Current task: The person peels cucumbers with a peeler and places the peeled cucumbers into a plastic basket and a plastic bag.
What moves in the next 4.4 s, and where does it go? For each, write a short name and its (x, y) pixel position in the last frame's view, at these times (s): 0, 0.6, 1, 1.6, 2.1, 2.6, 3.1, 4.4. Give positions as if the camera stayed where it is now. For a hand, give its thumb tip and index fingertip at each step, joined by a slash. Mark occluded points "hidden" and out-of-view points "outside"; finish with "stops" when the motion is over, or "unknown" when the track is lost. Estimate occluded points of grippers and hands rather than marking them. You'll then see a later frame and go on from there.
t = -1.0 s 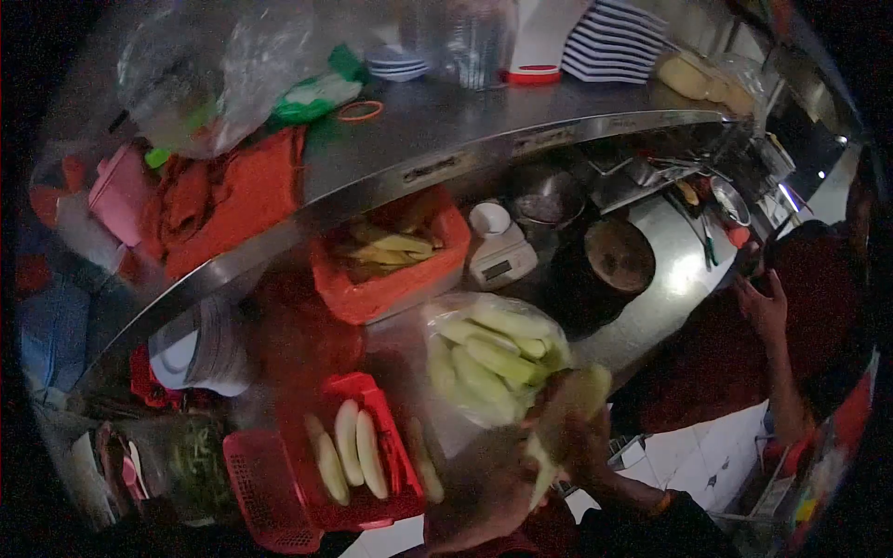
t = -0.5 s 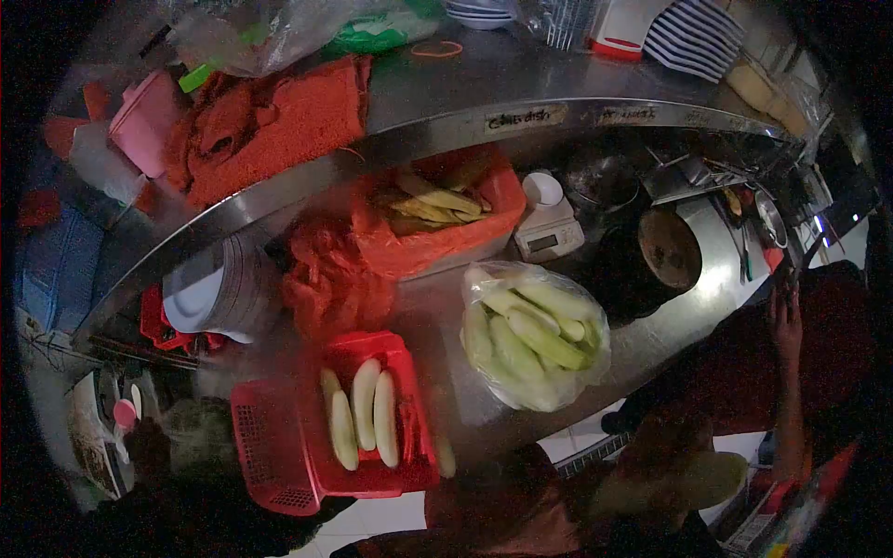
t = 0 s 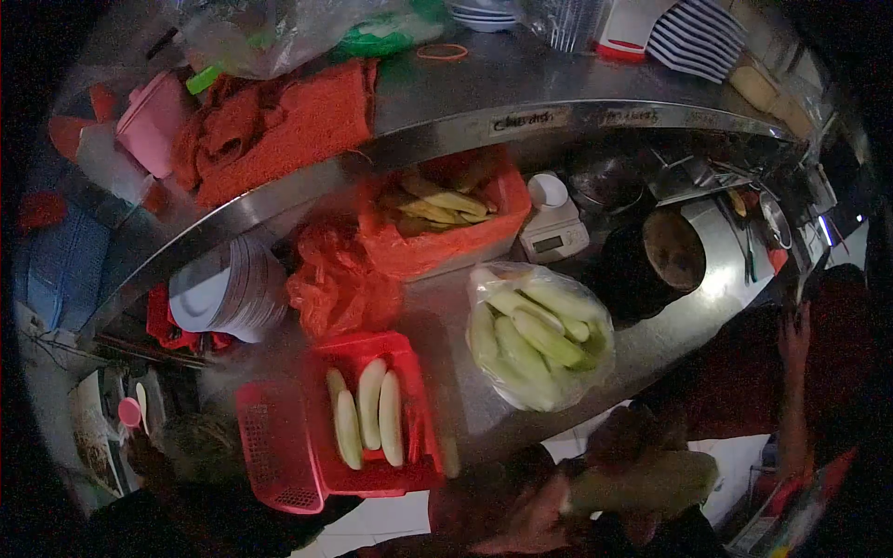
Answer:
large peeled cucumber: (642, 483) (376, 404) stops
clear plastic bag of cucumbers: (539, 336) (539, 336) (539, 336) (555, 340) (545, 342) (537, 350) (564, 346) (566, 350)
thin cucumber piece: (449, 452) (452, 447) (396, 427) stops
left hand: (567, 482)/(564, 460) (391, 439)/(363, 427) (480, 444)/(443, 413) (526, 284)/(517, 260) (534, 245)/(527, 248) (545, 224)/(531, 225) (538, 297)/(524, 286) (483, 302)/(497, 321)
right hand: (607, 413)/(596, 382) (436, 408)/(436, 373) (470, 413)/(472, 393) (635, 354)/(641, 346) (567, 367)/(586, 313) (623, 366)/(631, 328) (622, 374)/(627, 351) (570, 345)/(579, 321)

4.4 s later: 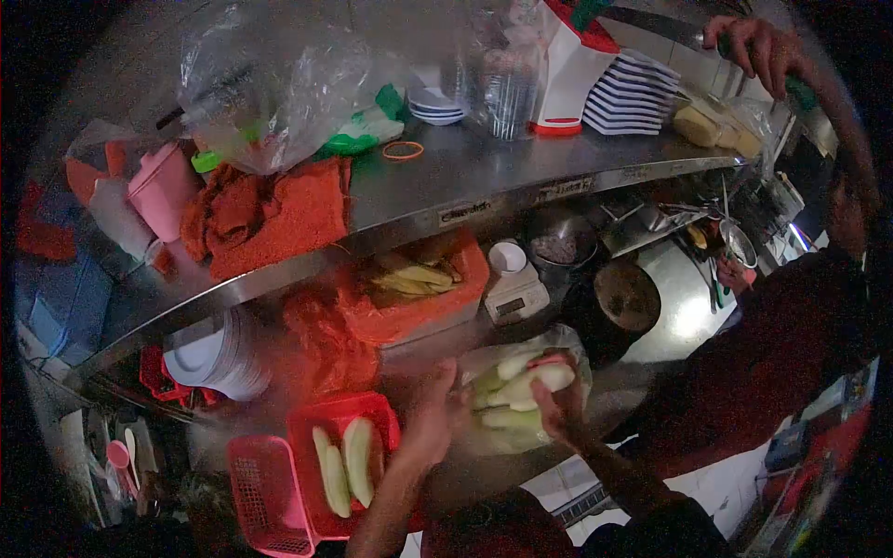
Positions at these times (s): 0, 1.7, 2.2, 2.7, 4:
clear plastic bag of cucumbers: (519, 395) (510, 388) (453, 412) (452, 415) (548, 376)
pale green cucumber: (537, 382) hidden hidden hidden (512, 382)
left hand: (442, 359)/(456, 374) (518, 373)/(503, 380) (536, 384)/(501, 365) (490, 373)/(463, 341) (501, 420)/(502, 394)
right hand: (526, 391)/(533, 370) (499, 381)/(491, 370) (459, 410)/(442, 396) (468, 417)/(446, 392) (483, 404)/(512, 354)

